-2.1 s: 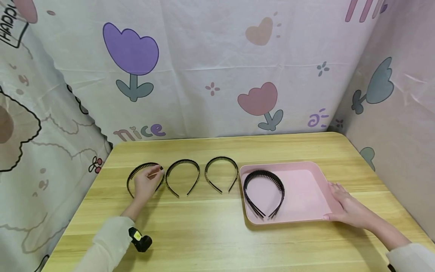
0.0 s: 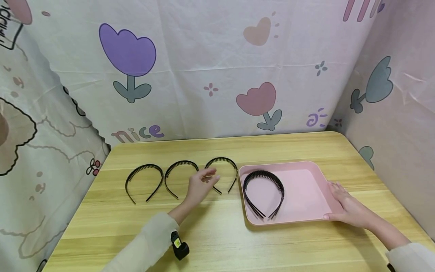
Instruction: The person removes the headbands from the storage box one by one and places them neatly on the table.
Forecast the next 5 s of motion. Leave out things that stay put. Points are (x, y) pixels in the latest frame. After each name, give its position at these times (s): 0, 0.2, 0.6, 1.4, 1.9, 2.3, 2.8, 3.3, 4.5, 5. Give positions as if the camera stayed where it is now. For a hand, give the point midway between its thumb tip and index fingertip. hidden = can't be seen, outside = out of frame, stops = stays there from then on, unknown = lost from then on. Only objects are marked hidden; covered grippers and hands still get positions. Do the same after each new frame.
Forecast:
left hand: (213, 174) (219, 175) (231, 174) (248, 167) (252, 167) (255, 171) (254, 173) (253, 173) (255, 169) (252, 166)

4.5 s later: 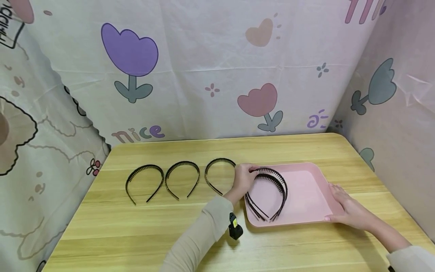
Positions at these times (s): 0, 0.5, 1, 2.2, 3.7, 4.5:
black toothed headband: (266, 190) (265, 188) (260, 189) (238, 197) (223, 218) (224, 221)
left hand: (256, 170) (253, 167) (247, 169) (227, 178) (212, 198) (215, 201)

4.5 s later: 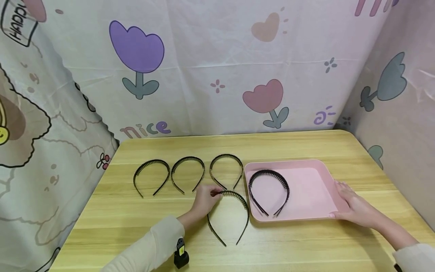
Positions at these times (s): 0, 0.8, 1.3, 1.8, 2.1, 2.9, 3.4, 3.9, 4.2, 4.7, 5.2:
left hand: (219, 196) (220, 196) (220, 185) (227, 176) (231, 172) (245, 167) (256, 166) (262, 168) (260, 170) (255, 177) (258, 172)

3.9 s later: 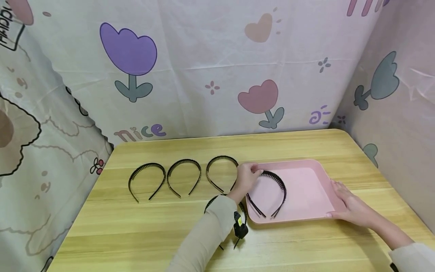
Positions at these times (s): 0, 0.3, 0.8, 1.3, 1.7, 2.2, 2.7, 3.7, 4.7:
black toothed headband: (266, 193) (266, 193) (267, 192) (266, 192) (266, 191) (265, 190) (266, 190) (264, 192) (249, 194)
left hand: (259, 169) (256, 171) (252, 178) (255, 173) (255, 172) (255, 170) (255, 170) (251, 173) (236, 176)

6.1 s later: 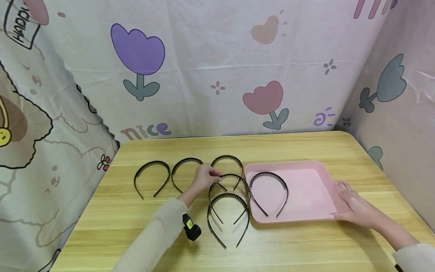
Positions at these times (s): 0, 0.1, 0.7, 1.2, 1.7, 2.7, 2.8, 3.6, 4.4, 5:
black toothed headband: (229, 197) (227, 198) (215, 202) (201, 209) (191, 215) (183, 221) stops
left hand: (217, 179) (216, 180) (203, 184) (188, 191) (178, 196) (170, 203) (170, 203) (169, 203) (176, 190) (189, 184)

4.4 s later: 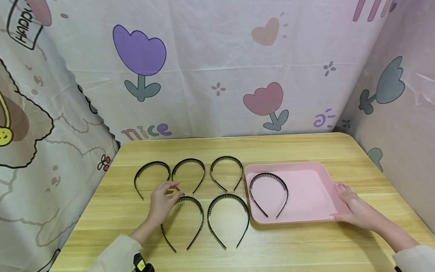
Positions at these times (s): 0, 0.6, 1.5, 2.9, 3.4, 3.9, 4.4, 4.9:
left hand: (176, 191) (189, 184) (211, 175) (251, 168) (261, 168) (265, 171) (261, 173) (253, 178)

